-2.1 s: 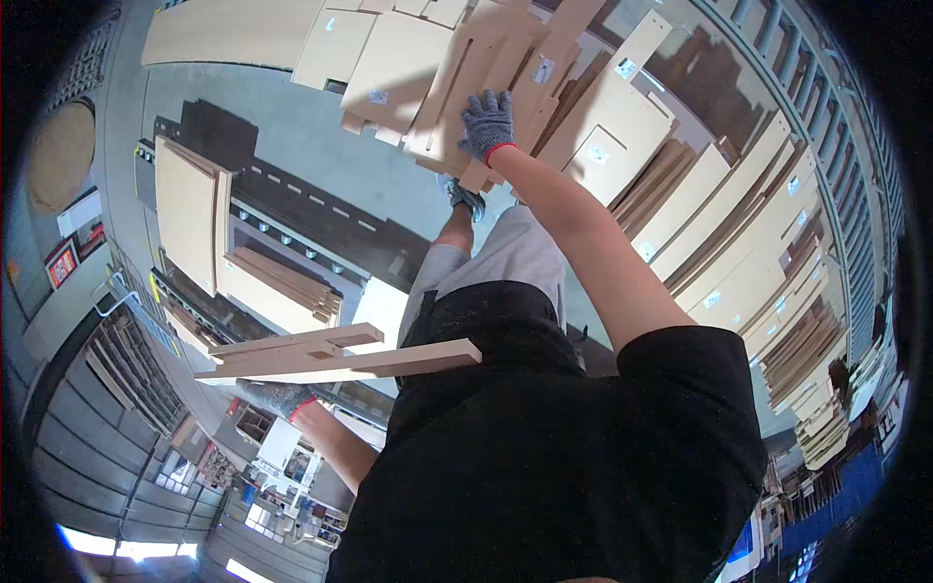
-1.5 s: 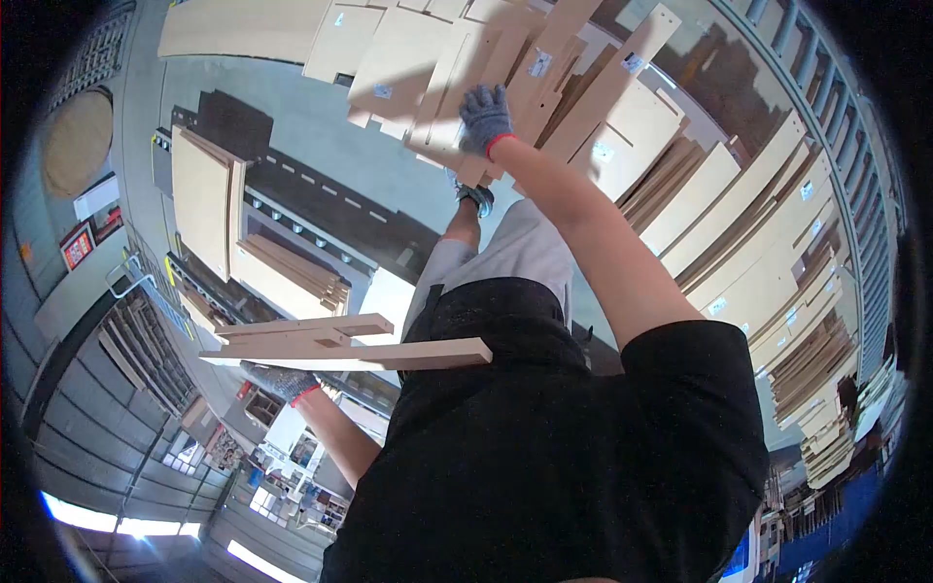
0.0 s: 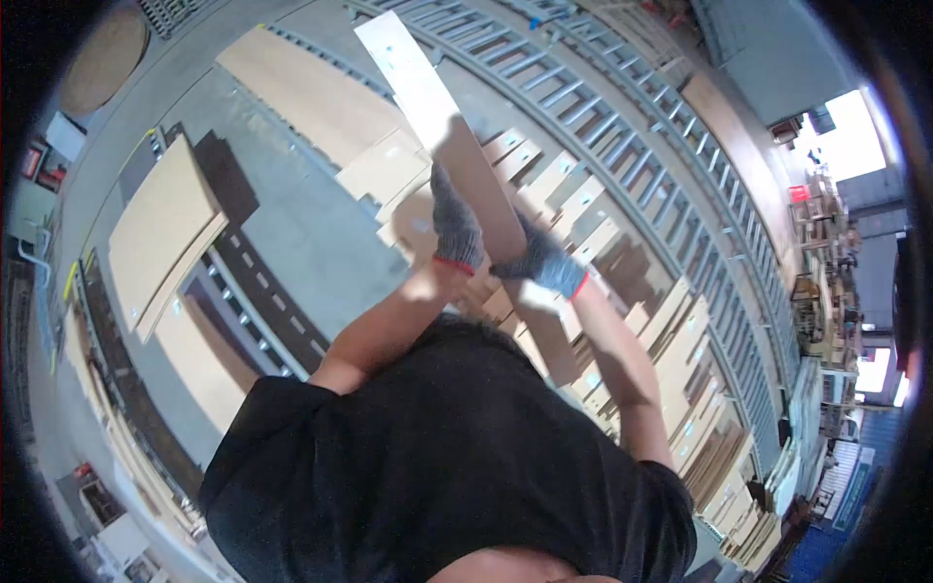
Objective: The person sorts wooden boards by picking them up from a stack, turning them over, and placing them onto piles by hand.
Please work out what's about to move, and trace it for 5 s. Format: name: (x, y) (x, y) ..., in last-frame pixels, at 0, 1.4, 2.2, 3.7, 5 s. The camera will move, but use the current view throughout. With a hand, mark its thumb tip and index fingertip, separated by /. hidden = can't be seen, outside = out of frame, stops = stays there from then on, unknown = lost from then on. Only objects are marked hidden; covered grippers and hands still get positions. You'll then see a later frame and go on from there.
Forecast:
long narrow wooden board: (469, 178) (534, 221) (619, 361) (619, 391) (638, 407)
short narrow wooden slat: hidden hidden (596, 360) (606, 376) hidden
short wide wooden board: hidden (493, 251) (571, 361) (609, 345) (630, 386)
left hand: (438, 168)/(463, 160) (510, 273)/(530, 264) (615, 370)/(606, 353) (620, 355)/(623, 355) (632, 401)/(609, 392)
right hand: (493, 269)/(502, 203) (522, 376)/(532, 311) (595, 420)/(591, 382) (603, 417)/(607, 400) (621, 431)/(624, 416)

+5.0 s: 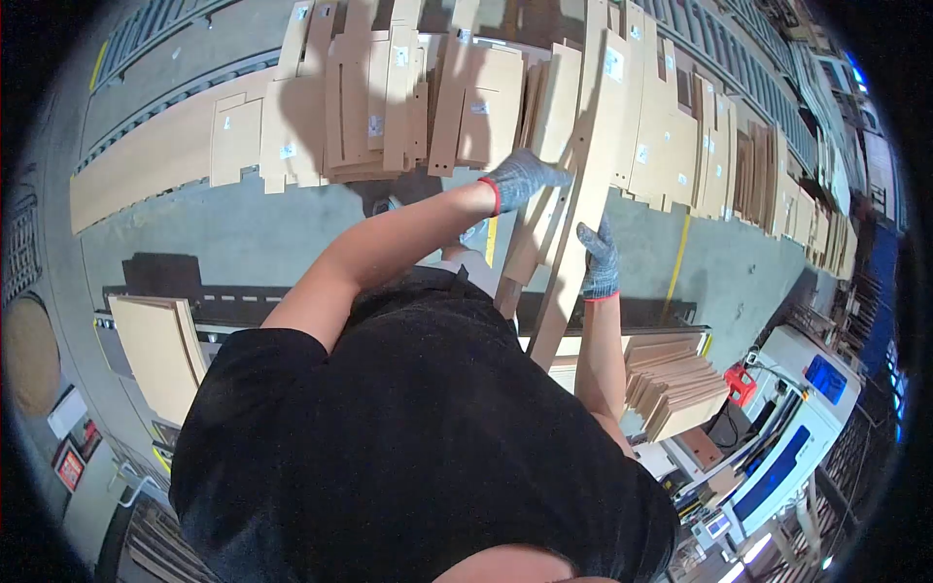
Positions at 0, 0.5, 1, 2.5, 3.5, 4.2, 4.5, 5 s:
long narrow wooden board: (590, 182) (584, 168) (609, 212) (678, 245) (707, 353) (756, 284) (763, 294) (756, 319)
short narrow wooden slat: hidden (564, 139) (583, 220) (663, 218) (714, 328) (745, 277) (747, 298) (740, 326)
medium narrow wooden slat: hidden hidden hidden (633, 205) (704, 314) (740, 259) (719, 246) (751, 263)
short wide wooden board: (542, 175) (527, 159) (501, 123) (593, 109) (593, 109) hidden hidden hidden
left hand: (574, 180)/(545, 180) (534, 153)/(517, 153) (505, 115)/(493, 114) (690, 196)/(678, 189) (741, 311)/(736, 298) (760, 261)/(754, 259) (738, 240)/(734, 243) (767, 258)/(762, 259)
right hand: (580, 229)/(580, 201) (579, 186)/(580, 167) (591, 251)/(598, 241) (668, 258)/(672, 241) (714, 353)/(720, 335) (750, 299)/(749, 284) (755, 308)/(753, 298) (745, 331)/(745, 330)

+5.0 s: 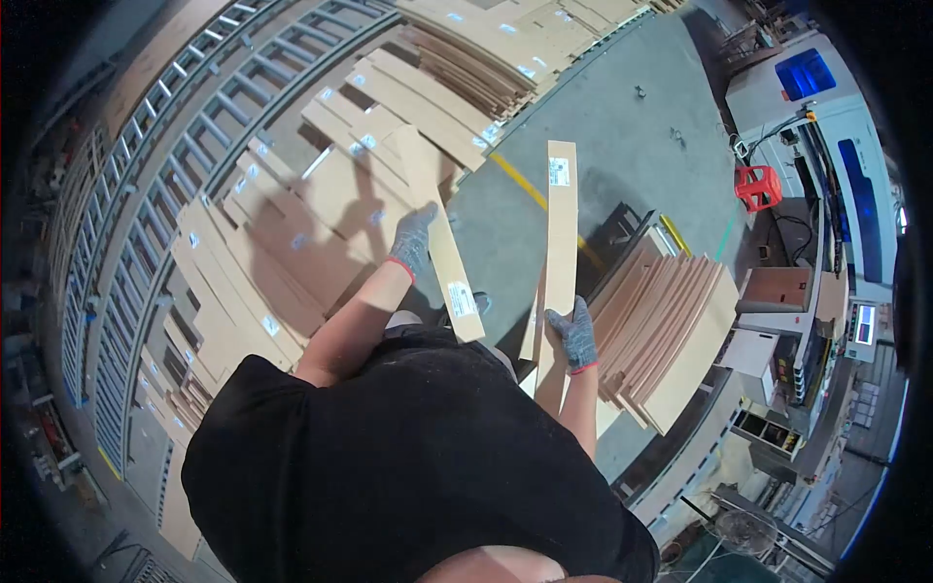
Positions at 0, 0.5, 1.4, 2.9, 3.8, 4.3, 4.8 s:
long narrow wooden board: (560, 262) (615, 225) (614, 93) (625, 64) (624, 66) (603, 67) (585, 72)
short narrow wooden slat: (534, 313) (596, 278) hidden (635, 92) (625, 87) (562, 84) (516, 70)
medium narrow wooden slat: (439, 238) (503, 97) (490, 62) (489, 51) (489, 51) (489, 51) hidden
left hand: (436, 204)/(443, 209) (509, 74)/(498, 74) (479, 32)/(472, 34) (608, 69)/(608, 79) (625, 72)/(622, 78) (555, 65)/(557, 69) (507, 47)/(510, 54)
right hand: (548, 311)/(558, 297) (610, 272)/(616, 260) (629, 114)/(631, 111) (642, 86)/(637, 83) (651, 93)/(631, 91) (621, 94)/(612, 97) (603, 95)/(597, 99)

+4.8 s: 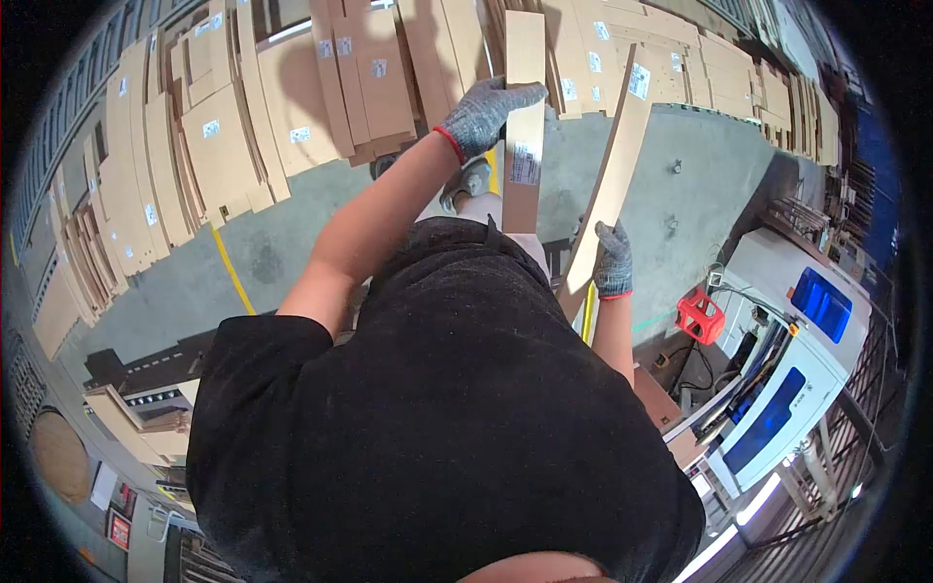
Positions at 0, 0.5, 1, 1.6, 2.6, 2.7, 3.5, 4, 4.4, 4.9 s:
long narrow wooden board: (612, 178) (608, 137) (579, 75) (458, 40) (135, 57) (141, 52) (292, 54) (307, 74) (321, 83) (368, 76)
short narrow wooden slat: (523, 124) (517, 93) (416, 131) (265, 204) (170, 222) (169, 220) (204, 259) (234, 318) (250, 315) (253, 295)
left hand: (539, 90)/(540, 93) (526, 47)/(538, 49) (431, 110)/(424, 114) (259, 187)/(261, 184) (158, 200)/(164, 202) (159, 198)/(165, 200) (206, 246)/(206, 253) (238, 305)/(236, 312) (256, 306)/(256, 315) (262, 291)/(255, 303)
right hand: (600, 223)/(594, 213) (604, 182)/(593, 173) (577, 130)/(566, 133) (474, 71)/(432, 39) (287, 111)/(271, 84) (292, 108)/(275, 81) (359, 63)/(367, 63) (326, 35)/(334, 38) (346, 48)/(355, 51) (391, 67)/(404, 70)

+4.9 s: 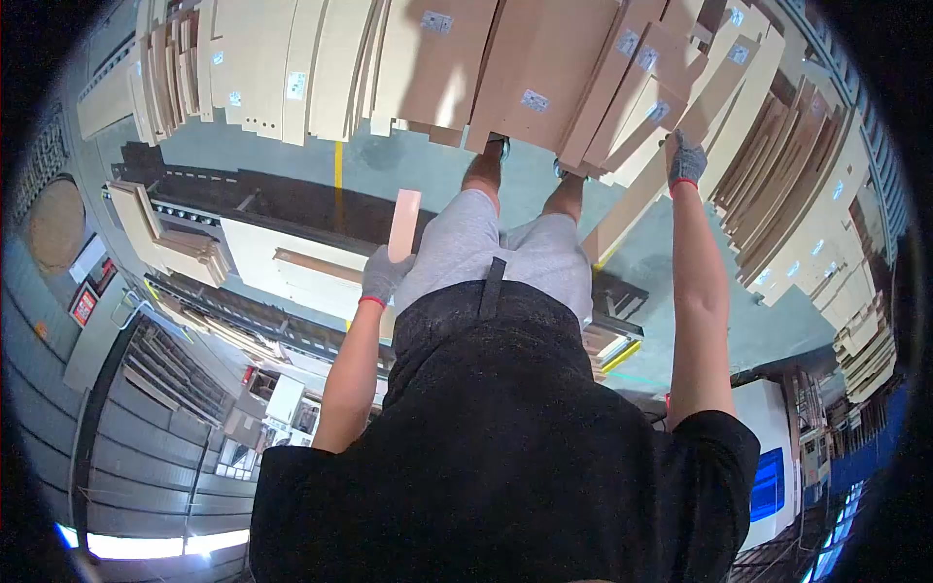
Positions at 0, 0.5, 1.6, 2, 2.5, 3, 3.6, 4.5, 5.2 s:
long narrow wooden board: (671, 150) (640, 131) (550, 9) outside outside outside outside outside hidden
short narrow wooden slat: (399, 251) (404, 245) (404, 243) (400, 235) (303, 160) (196, 101) (292, 52) hidden hidden
left hand: (415, 258)/(396, 257) (419, 255)/(399, 255) (419, 257)/(400, 260) (414, 249)/(395, 253) (320, 178)/(297, 180) (222, 120)/(200, 123) (337, 61)/(295, 35) (352, 60)/(311, 56) (676, 344)/(678, 333)
right hand: (676, 129)/(678, 135) (650, 99)/(652, 98) (537, 21)/(560, 22) (502, 23)/(550, 18) (504, 20)/(547, 19) (508, 25)/(549, 23) (508, 22)/(549, 19) (545, 104)/(539, 95) (624, 384)/(621, 382)

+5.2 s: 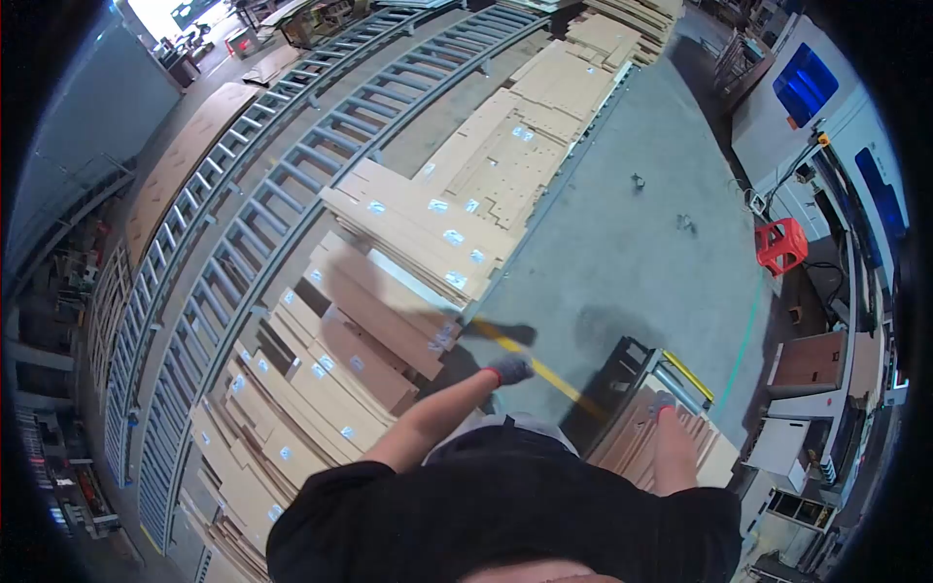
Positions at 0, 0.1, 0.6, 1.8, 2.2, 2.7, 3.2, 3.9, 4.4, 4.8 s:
wooden slats with drilled holes: hidden hidden hidden (532, 184) (532, 184) (532, 184) (526, 186) (506, 165) (500, 177) (499, 164)
left hand: (531, 373)/(527, 368) (533, 354)/(528, 350) (464, 224)/(443, 212) (551, 190)/(534, 189) (554, 234)/(541, 243) (528, 218)/(502, 210) (511, 210)/(492, 201) (481, 194)/(486, 196) (479, 197)/(479, 201) (481, 189)/(466, 194)
right hand: (648, 404)/(649, 406) (641, 401)/(638, 404) (593, 358)/(593, 364) (660, 164)/(658, 169) (632, 188)/(634, 190) (573, 152)/(559, 138) (551, 160)/(533, 147) (533, 132)/(522, 138) (520, 126)/(507, 115) (527, 146)/(506, 133)

